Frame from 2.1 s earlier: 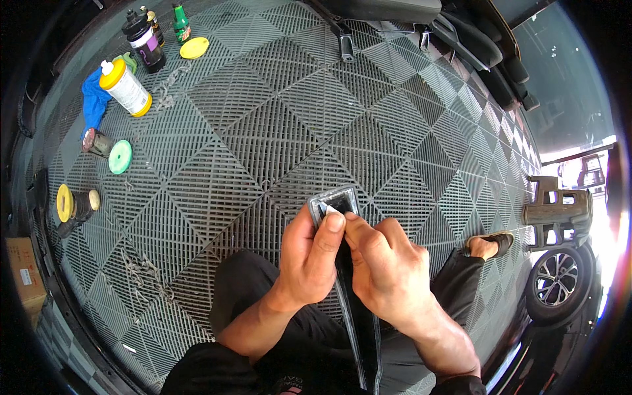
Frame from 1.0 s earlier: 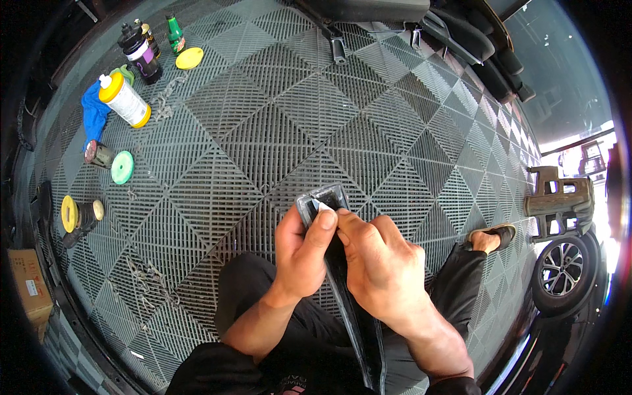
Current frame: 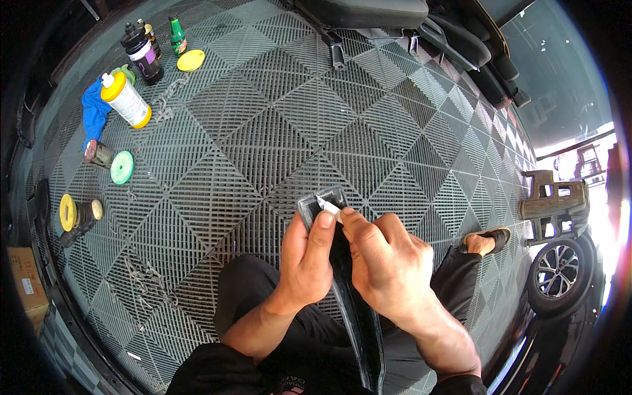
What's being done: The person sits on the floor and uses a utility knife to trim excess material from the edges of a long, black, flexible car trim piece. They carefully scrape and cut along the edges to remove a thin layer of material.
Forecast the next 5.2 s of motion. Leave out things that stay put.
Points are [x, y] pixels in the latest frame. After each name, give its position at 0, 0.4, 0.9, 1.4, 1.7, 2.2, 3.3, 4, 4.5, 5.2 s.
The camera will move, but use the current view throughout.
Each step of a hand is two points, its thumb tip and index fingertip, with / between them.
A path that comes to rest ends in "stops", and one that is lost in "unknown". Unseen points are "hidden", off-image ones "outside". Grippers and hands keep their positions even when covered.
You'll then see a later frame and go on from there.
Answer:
long black car trim piece: [347, 286] [346, 287] [343, 288] [342, 291] [342, 291] [342, 292] [339, 295] stops
white utility knife: [336, 212] [336, 212] [333, 212] [334, 210] [333, 211] [328, 218] [325, 214] stops
right hand: [356, 242]/[345, 212] [355, 239]/[345, 214] [351, 243]/[342, 212] [350, 238]/[349, 217] [350, 238]/[348, 218] [344, 246]/[342, 224] [339, 248]/[338, 224] [337, 253]/[337, 221] [340, 247]/[337, 225] [336, 251]/[337, 219]

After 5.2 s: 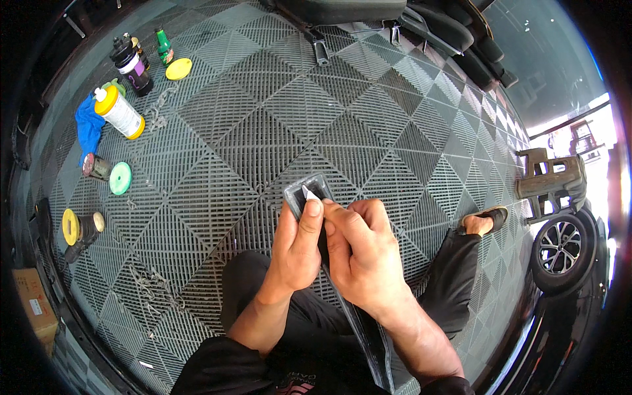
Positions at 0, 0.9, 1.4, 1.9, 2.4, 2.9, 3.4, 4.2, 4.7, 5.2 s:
long black car trim piece: [336, 278] [340, 279] [336, 279] [337, 280] [336, 280] [335, 281] [334, 281] [334, 281] [334, 281] [349, 279]
white utility knife: [315, 199] [323, 197] [320, 196] [322, 196] [322, 195] [320, 196] [317, 196] [319, 194] [320, 193] [383, 203]
left hand: [312, 200]/[328, 203] [316, 200]/[330, 192] [316, 203]/[329, 198] [315, 202]/[329, 188] [314, 199]/[328, 194] [315, 199]/[329, 198] [312, 202]/[330, 195] [315, 201]/[330, 196] [317, 200]/[332, 197] [297, 198]/[324, 186]
right hand: [331, 234]/[329, 204] [339, 227]/[337, 204] [336, 228]/[335, 204] [337, 229]/[336, 205] [335, 230]/[334, 203] [335, 230]/[335, 205] [333, 231]/[330, 203] [330, 234]/[330, 200] [332, 230]/[332, 200] [362, 205]/[373, 183]

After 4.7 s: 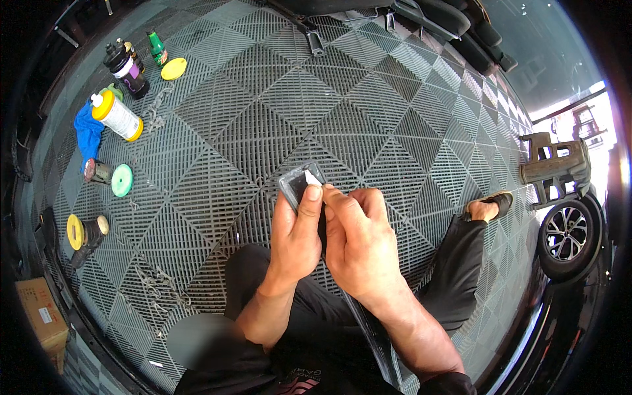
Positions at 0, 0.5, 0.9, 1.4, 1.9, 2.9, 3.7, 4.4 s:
long black car trim piece: [333, 271] [348, 268] [345, 264] [344, 261] [335, 247] [335, 238] [345, 249] [350, 252]
white utility knife: [315, 182] [380, 189] [320, 178] [377, 147] [328, 177] [332, 147] [368, 236] [349, 223]
left hand: [311, 189]/[328, 185] [291, 187]/[319, 174] [290, 205]/[319, 164] [274, 197]/[322, 180] [281, 182]/[301, 166] [312, 186]/[312, 175] [306, 203]/[323, 186] [317, 208]/[330, 192]
right hand: [329, 219]/[328, 188] [357, 191]/[368, 169] [319, 182]/[318, 161] [356, 144]/[363, 156] [339, 185]/[332, 162] [337, 161]/[339, 130] [375, 243]/[366, 221] [345, 241]/[355, 203]

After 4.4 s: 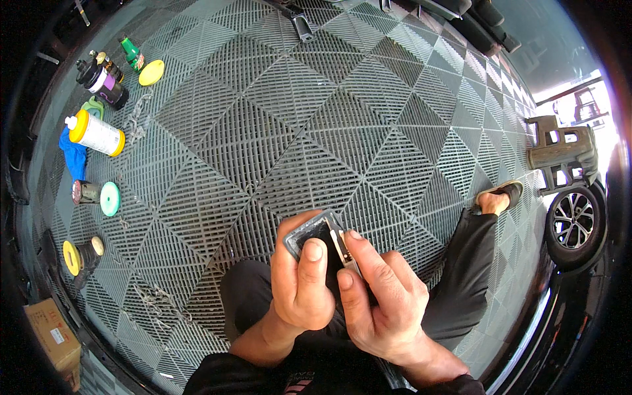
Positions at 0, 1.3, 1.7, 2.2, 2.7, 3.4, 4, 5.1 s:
white utility knife: [347, 257] [332, 257] [329, 248] [328, 247] [328, 247] [324, 251] stops
left hand: [305, 246]/[323, 217] [288, 253]/[319, 214] [282, 251]/[320, 210] [280, 246]/[317, 212] [280, 246]/[317, 214] [280, 247]/[316, 218] [278, 249]/[316, 218] [277, 247]/[311, 213]
right hand: [343, 276]/[354, 235] [332, 277]/[341, 236] [337, 270]/[339, 232] [334, 271]/[337, 230] [333, 271]/[337, 228] [333, 274]/[332, 234] [330, 276]/[331, 235] [330, 274]/[336, 232]

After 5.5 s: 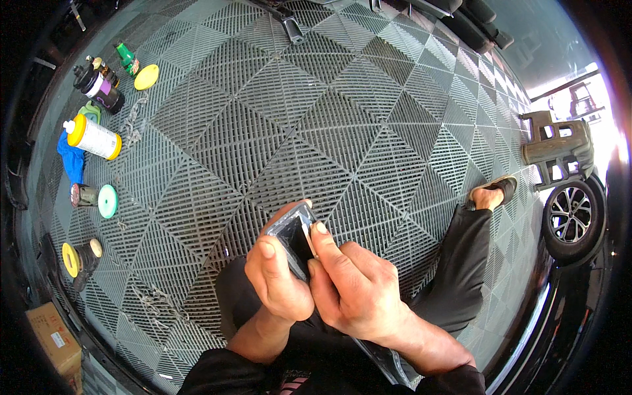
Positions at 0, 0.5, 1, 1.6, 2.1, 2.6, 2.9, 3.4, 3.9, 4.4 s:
long black car trim piece: [329, 294] [330, 293] [329, 295] [330, 295] [335, 291] [335, 283] [334, 282] [328, 282] stops
white utility knife: [311, 245] [313, 243] [311, 244] [314, 243] [362, 239] [332, 225] [325, 229] [312, 236] [306, 234] [305, 236]
left hand: [262, 240]/[295, 208] [262, 240]/[300, 206] [258, 240]/[298, 204] [259, 237]/[300, 204] [250, 240]/[300, 208] [259, 237]/[309, 209] [263, 238]/[308, 209] [260, 239]/[303, 207] stops
right hand: [319, 265]/[319, 227] [319, 263]/[319, 224] [316, 264]/[318, 227] [317, 263]/[319, 224] [351, 257]/[362, 223] [348, 235]/[335, 209] [344, 245]/[328, 219] [338, 261]/[318, 229] [333, 261]/[313, 224] [328, 260]/[311, 222]

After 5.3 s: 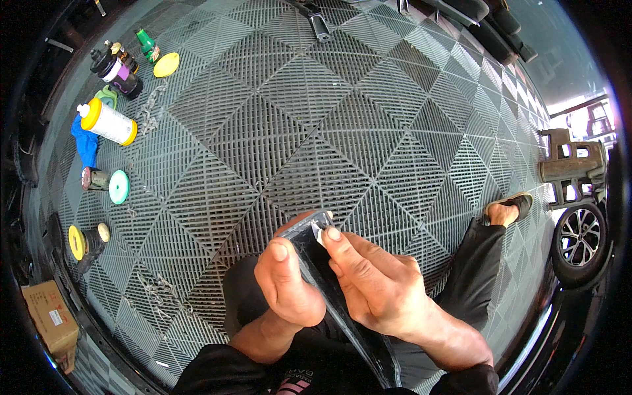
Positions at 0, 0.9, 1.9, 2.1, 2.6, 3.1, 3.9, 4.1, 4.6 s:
white utility knife: [323, 241] [319, 241] [323, 234] [322, 234] [331, 235] [370, 205] [364, 226] [336, 254] [329, 233]
left hand: [270, 244]/[317, 215] [268, 245]/[315, 216] [269, 239]/[320, 214] [269, 240]/[320, 215] [274, 234]/[320, 211] [280, 241]/[327, 215] [284, 237]/[324, 210] [287, 239]/[322, 213] [299, 235]/[325, 213]
right hand: [341, 267]/[331, 229] [338, 267]/[328, 231] [339, 263]/[331, 227] [340, 262]/[332, 225] [343, 255]/[337, 218] [315, 254]/[334, 200] [338, 224]/[332, 204] [337, 235]/[329, 209] [341, 228]/[342, 216]

